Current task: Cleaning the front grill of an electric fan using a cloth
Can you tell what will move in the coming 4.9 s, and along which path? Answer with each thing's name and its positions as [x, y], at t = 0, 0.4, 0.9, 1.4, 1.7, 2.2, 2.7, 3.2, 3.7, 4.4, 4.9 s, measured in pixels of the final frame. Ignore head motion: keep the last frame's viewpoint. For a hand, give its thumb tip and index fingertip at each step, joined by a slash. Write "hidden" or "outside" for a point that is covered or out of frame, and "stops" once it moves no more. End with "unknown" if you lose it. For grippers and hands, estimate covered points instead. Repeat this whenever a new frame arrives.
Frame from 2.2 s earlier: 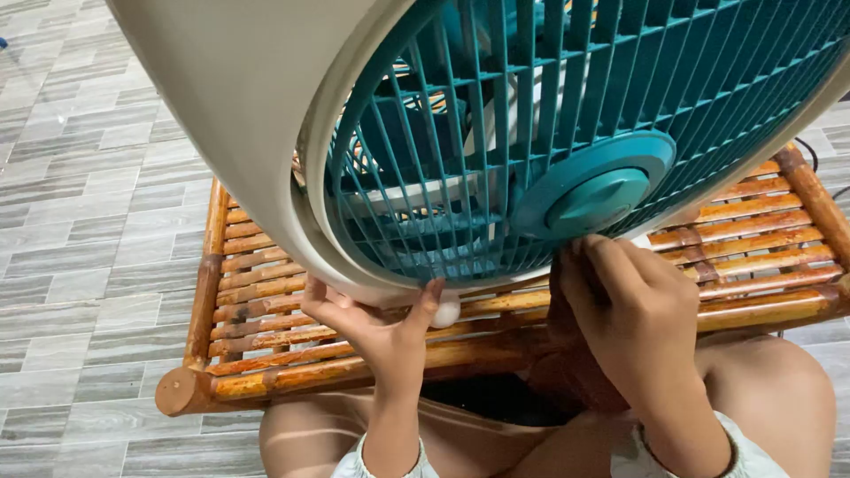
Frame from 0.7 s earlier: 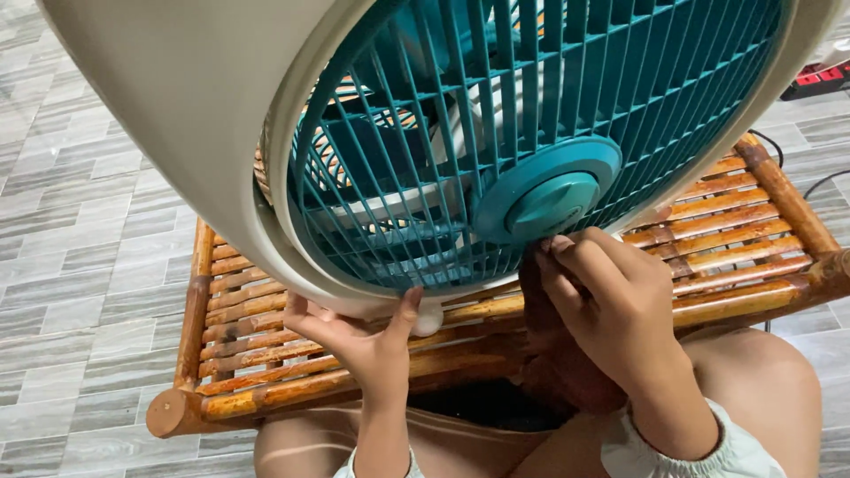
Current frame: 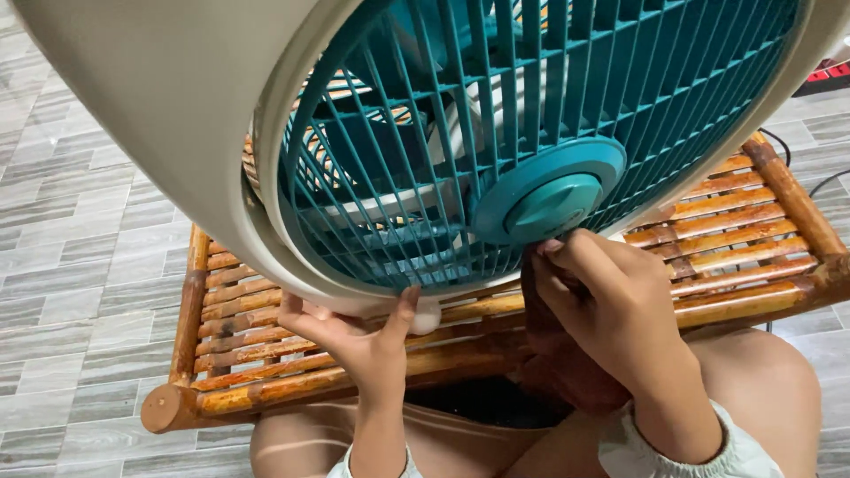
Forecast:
left hand: [413, 290]/[291, 280] [413, 291]/[290, 280] [415, 289]/[293, 279] [416, 286]/[291, 279] [419, 287]/[295, 277] [433, 284]/[301, 276] [441, 282]/[297, 272] stops
right hand: [540, 266]/[553, 256] [541, 258]/[554, 248] [540, 260]/[553, 259] [537, 264]/[552, 262] [546, 248]/[555, 241] [552, 246]/[565, 246] [558, 257]/[570, 253] [565, 265]/[578, 271] [548, 257]/[590, 231] [551, 255]/[558, 240] [543, 256]/[548, 247]

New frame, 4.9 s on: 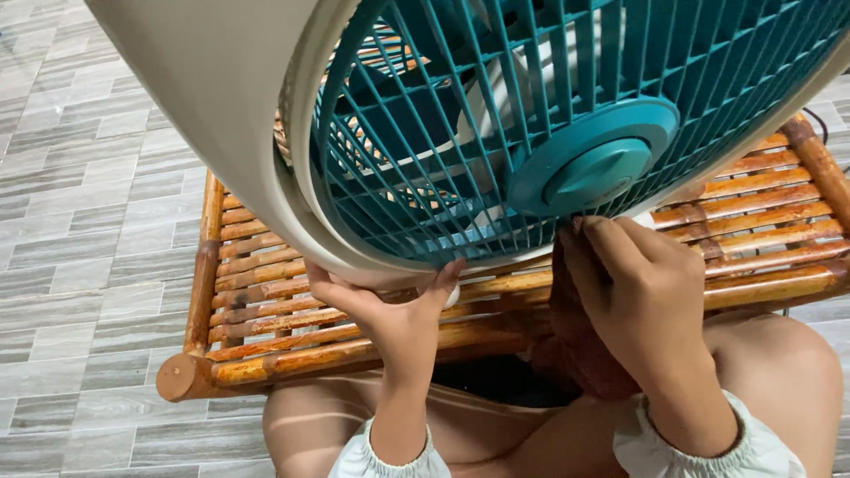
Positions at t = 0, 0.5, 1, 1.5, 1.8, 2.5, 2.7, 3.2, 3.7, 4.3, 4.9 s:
right hand: [570, 237]/[576, 227] [583, 221]/[596, 219] [575, 241]/[595, 229] [596, 251]/[589, 246] [596, 234]/[596, 231] [601, 227]/[614, 228] [587, 248]/[577, 229] [586, 233]/[592, 232] [579, 237]/[576, 231] [583, 241]/[586, 246] [574, 229]/[583, 234]

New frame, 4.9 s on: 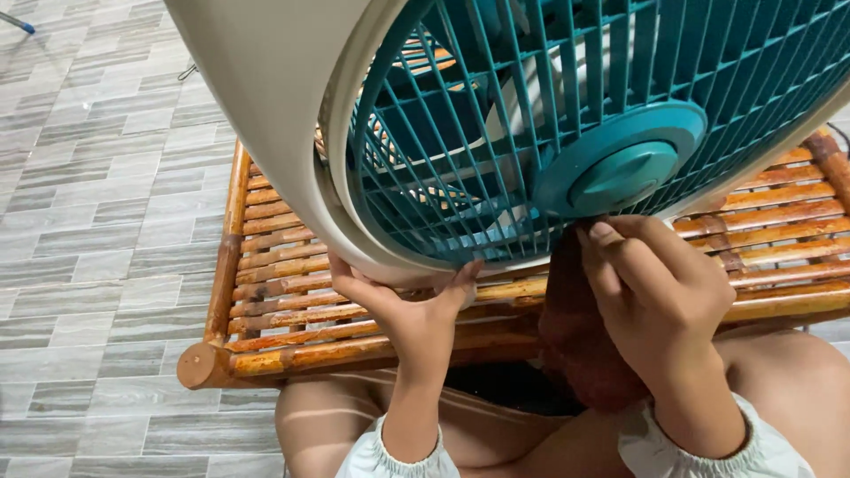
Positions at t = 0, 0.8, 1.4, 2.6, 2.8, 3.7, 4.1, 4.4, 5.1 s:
dark reddish-brown cloth: [580, 327] [581, 326] [595, 335] [595, 334] [587, 334] [578, 328] [582, 340] [572, 334] [567, 331]
right hand: [593, 230]/[603, 236] [592, 233]/[600, 235] [592, 257]/[592, 248] [599, 260]/[606, 258] [593, 259]/[602, 261] [582, 239]/[593, 246] [580, 265]/[591, 266] [575, 252]/[586, 252] [568, 242]/[584, 244]

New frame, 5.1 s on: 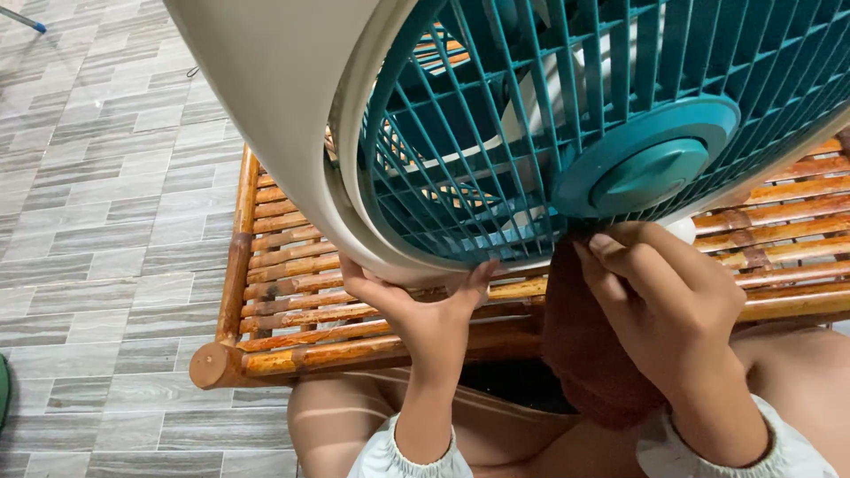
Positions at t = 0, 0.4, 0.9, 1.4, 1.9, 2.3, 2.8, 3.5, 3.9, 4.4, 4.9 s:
dark reddish-brown cloth: [586, 337] [576, 335] [585, 349] [586, 345] [595, 349] [583, 341] [583, 342] [563, 340] [570, 340] [584, 343] [585, 337]
right hand: [588, 245]/[605, 248] [586, 243]/[595, 248] [583, 264]/[584, 260] [587, 251]/[596, 251] [601, 277]/[606, 271] [594, 260]/[605, 262] [577, 253]/[619, 257] [576, 241]/[584, 232] [578, 235]/[586, 230] [567, 242]/[573, 222] [566, 241]/[571, 222]

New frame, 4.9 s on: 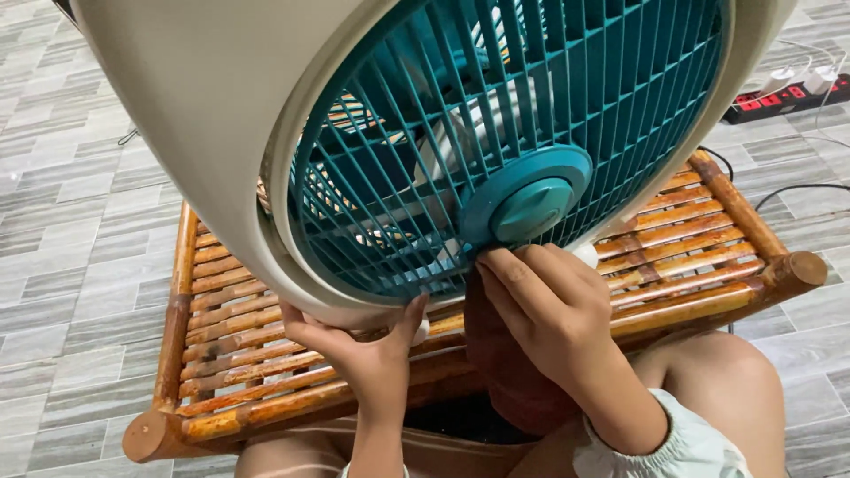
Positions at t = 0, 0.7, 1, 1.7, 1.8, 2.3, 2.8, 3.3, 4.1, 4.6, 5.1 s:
dark reddish-brown cloth: [507, 351] [504, 354] [507, 357] [512, 353] [514, 354] [499, 356] [493, 359] [487, 358] [497, 364] [489, 363] [486, 363]
right hand: [485, 268]/[485, 251] [486, 270]/[490, 260] [488, 264]/[492, 259] [503, 278]/[506, 253] [508, 278]/[534, 253] [489, 280]/[506, 263] [483, 284]/[491, 289] [486, 268]/[501, 284] [486, 291]/[509, 313] [479, 271]/[501, 295] [481, 280]/[488, 292]

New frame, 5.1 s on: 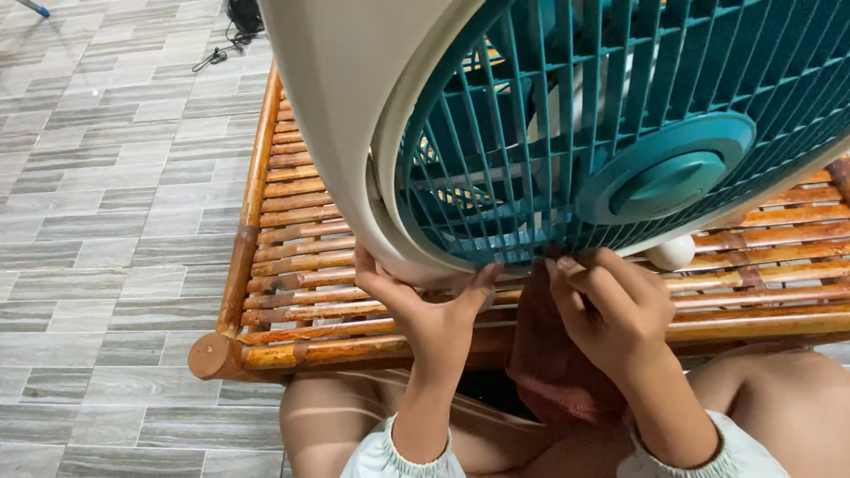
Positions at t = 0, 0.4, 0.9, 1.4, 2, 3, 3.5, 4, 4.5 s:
dark reddish-brown cloth: [555, 348] [555, 346] [561, 347] [564, 346] [566, 343] [568, 347] [539, 350] stops
left hand: [497, 265]/[371, 235] [495, 266]/[371, 235] [493, 264]/[368, 234] [497, 264]/[370, 233] [505, 257]/[368, 228] [473, 261]/[366, 231] [479, 266]/[369, 233] stops
right hand: [561, 261]/[569, 275] [558, 259]/[573, 275] [556, 255]/[572, 271] [556, 252]/[573, 271] [562, 264]/[583, 282] [573, 263]/[601, 274] [544, 258]/[562, 269] [540, 261]/[558, 279] [542, 255]/[555, 275]

